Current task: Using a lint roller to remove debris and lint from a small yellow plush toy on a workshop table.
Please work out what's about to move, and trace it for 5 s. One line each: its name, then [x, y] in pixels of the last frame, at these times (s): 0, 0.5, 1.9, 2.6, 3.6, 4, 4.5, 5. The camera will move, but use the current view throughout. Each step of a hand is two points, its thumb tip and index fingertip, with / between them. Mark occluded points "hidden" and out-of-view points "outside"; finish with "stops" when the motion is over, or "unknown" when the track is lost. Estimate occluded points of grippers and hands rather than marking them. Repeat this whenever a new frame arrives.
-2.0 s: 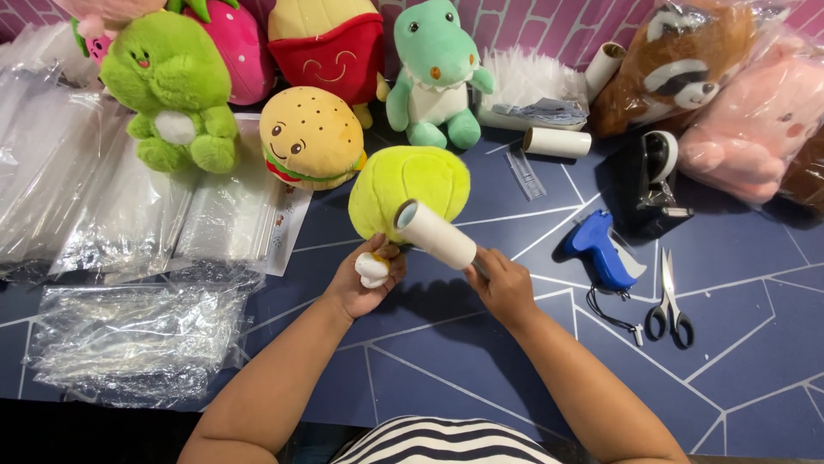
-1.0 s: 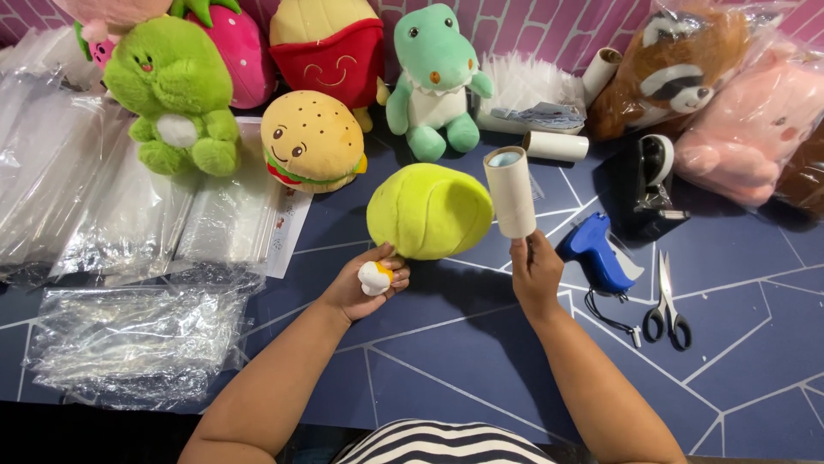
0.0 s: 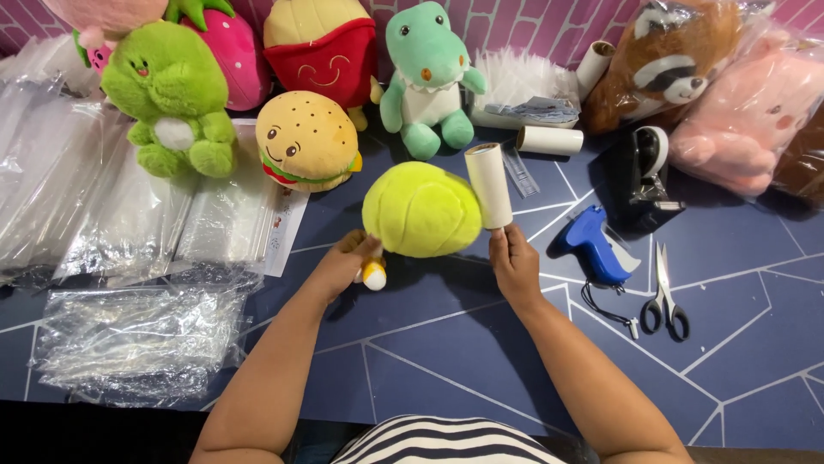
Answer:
yellow-green round plush toy with legs: [420, 211] [391, 219] [399, 210] [399, 201] [397, 203] [395, 203] [395, 193] [400, 194]
lint roller with light blue handle: [489, 189] [451, 219] [463, 210] [417, 262] [457, 240] [451, 230] [488, 203] [447, 226]
left hand: [379, 235]/[379, 244] [391, 253]/[336, 196] [385, 243]/[359, 185] [378, 235]/[350, 179] [383, 237]/[353, 179] [384, 234]/[349, 177] [379, 232]/[333, 177] [388, 230]/[345, 187]
right hand: [499, 232]/[490, 237] [472, 254]/[469, 250] [485, 243]/[489, 224] [462, 268]/[459, 255] [483, 261]/[480, 245] [481, 255]/[479, 237] [504, 245]/[499, 230] [474, 256]/[474, 236]

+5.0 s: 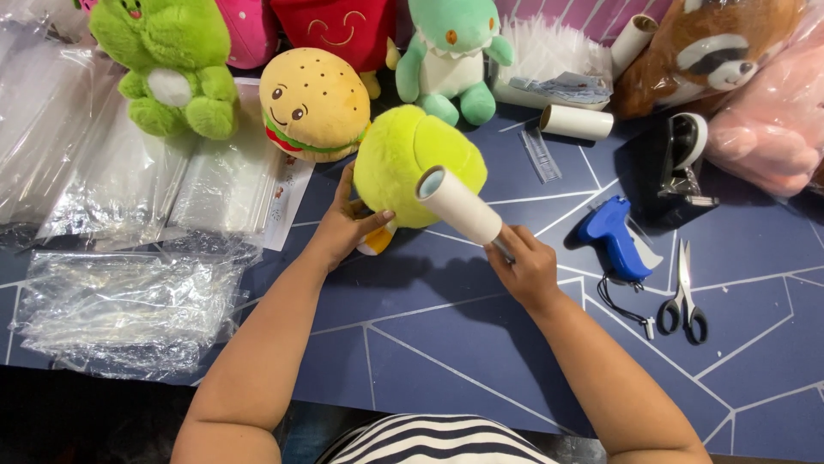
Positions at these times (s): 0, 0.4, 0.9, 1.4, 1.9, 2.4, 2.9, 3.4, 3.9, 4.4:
yellow-green round plush toy with legs: [415, 169] [416, 176] [423, 198] [433, 177] [420, 176] [421, 174] [411, 164] [405, 172] [428, 170] [448, 180]
lint roller with light blue handle: [462, 208] [502, 189] [494, 188] [465, 196] [494, 176] [471, 208] [430, 232] [439, 124] [409, 205] [434, 207]
left hand: [400, 208]/[355, 158] [391, 207]/[361, 172] [417, 257]/[379, 182] [414, 232]/[369, 159] [417, 242]/[358, 175] [414, 241]/[351, 171] [404, 233]/[350, 173] [405, 219]/[371, 182] [426, 242]/[383, 176] [438, 256]/[384, 180]
right hand: [488, 241]/[491, 219] [513, 235]/[508, 221] [508, 232]/[498, 230] [489, 237]/[494, 218] [507, 225]/[512, 209] [493, 246]/[495, 226] [470, 252]/[473, 238] [472, 175]/[481, 155] [454, 239]/[457, 221] [471, 251]/[477, 231]

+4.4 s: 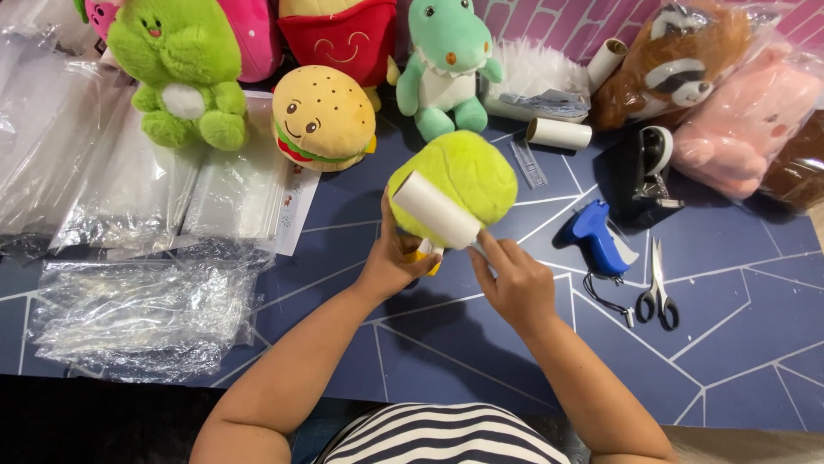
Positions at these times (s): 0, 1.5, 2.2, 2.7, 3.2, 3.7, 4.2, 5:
yellow-green round plush toy with legs: [452, 188] [439, 184] stops
lint roller with light blue handle: [440, 213] [467, 215] [451, 226] [433, 243] [473, 204] [503, 185] [509, 190] [486, 198]
left hand: [444, 257]/[392, 188] [421, 243]/[383, 184] [407, 232]/[390, 192] [402, 230]/[393, 195] [415, 238]/[393, 193] [421, 242]/[391, 189] [424, 248]/[390, 188] [427, 248]/[378, 184]
right hand: [474, 252]/[480, 234] [494, 246]/[497, 230] [485, 248]/[484, 235] [471, 257]/[472, 242] [494, 241]/[492, 227] [513, 229]/[513, 216] [516, 237]/[515, 222] [502, 239]/[504, 224]

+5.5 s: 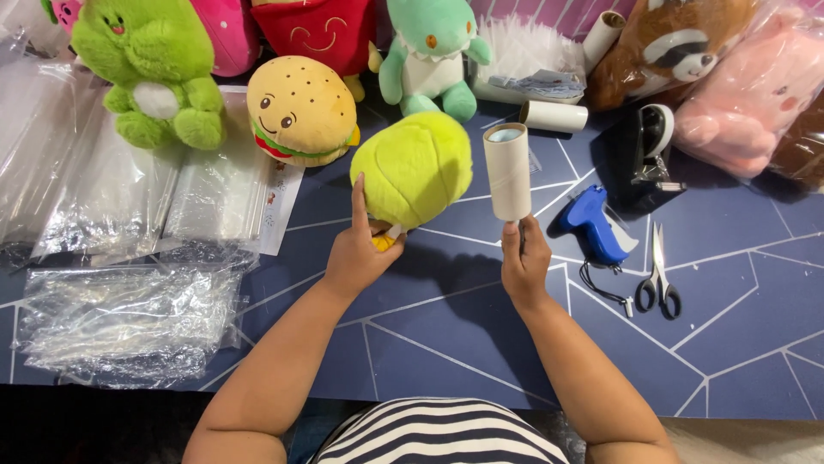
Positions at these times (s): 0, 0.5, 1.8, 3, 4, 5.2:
yellow-green round plush toy with legs: [411, 173] [436, 184] [430, 198] [407, 195] stops
lint roller with light blue handle: [509, 175] [458, 211] [525, 166] [495, 177] [473, 179] [446, 231]
left hand: [400, 239]/[356, 177] [415, 252]/[387, 188] [420, 257]/[366, 175] [388, 236]/[358, 172] [415, 249]/[414, 260] [431, 280]/[427, 272]
right hand: [513, 227]/[507, 211] [480, 247]/[478, 231] [523, 222]/[511, 211] [508, 226]/[504, 214] [491, 222]/[490, 211] [480, 246]/[485, 232]

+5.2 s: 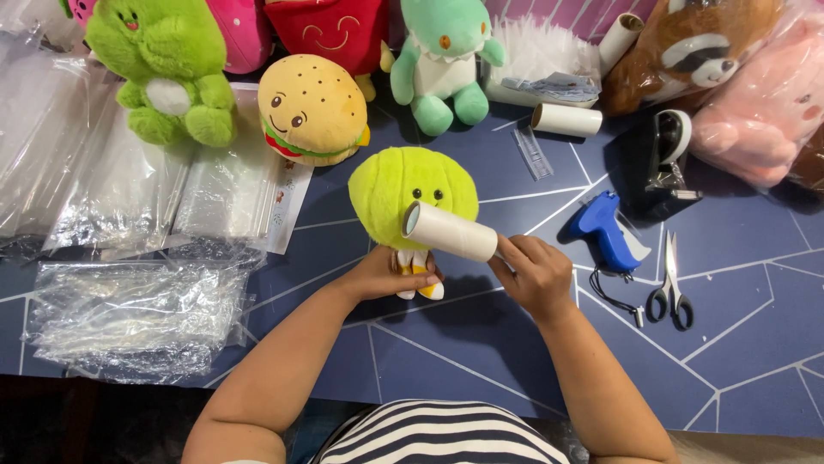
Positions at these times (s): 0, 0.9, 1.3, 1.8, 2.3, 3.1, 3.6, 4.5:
yellow-green round plush toy with legs: [412, 200] [426, 209] [424, 210] [413, 199] [416, 202] [426, 216] [429, 222] [437, 226]
lint roller with light blue handle: [455, 233] [423, 269] [498, 201] [445, 255] [459, 236] [457, 150] [440, 212] [433, 205]
left hand: [439, 283]/[435, 274] [438, 315]/[441, 295] [434, 313]/[437, 288] [433, 299]/[433, 275] [437, 301]/[435, 276] [440, 322]/[437, 295] [439, 326]/[440, 299] [439, 319]/[438, 301]
right hand: [489, 249]/[494, 235] [466, 271]/[475, 262] [524, 234]/[526, 227] [483, 261]/[492, 250] [491, 252]/[498, 242] [488, 187]/[504, 180] [493, 246]/[501, 232] [484, 240]/[499, 228]

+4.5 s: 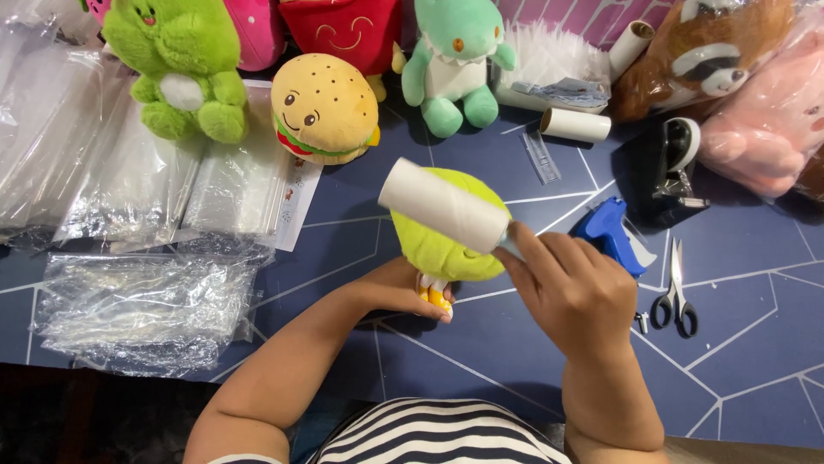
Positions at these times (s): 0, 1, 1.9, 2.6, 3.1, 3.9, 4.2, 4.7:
yellow-green round plush toy with legs: [448, 228] [443, 224] [442, 218] [441, 218] [428, 204] [433, 215] [435, 218] [434, 209]
lint roller with light blue handle: [448, 208] [442, 191] [408, 240] [463, 159] [404, 233] [439, 185] [435, 200] [481, 136]
left hand: [449, 321]/[447, 303] [450, 320]/[449, 294] [450, 317]/[450, 290] [444, 314]/[443, 295] [445, 285]/[446, 273] [443, 295]/[443, 283] [443, 301]/[444, 287] [444, 288]/[441, 278]
right hand: [498, 244]/[515, 232] [490, 233]/[501, 219] [472, 269]/[480, 254] [505, 198]/[517, 192] [473, 254]/[477, 245] [495, 224]/[502, 217] [496, 237]/[502, 228] [522, 194]/[531, 186]

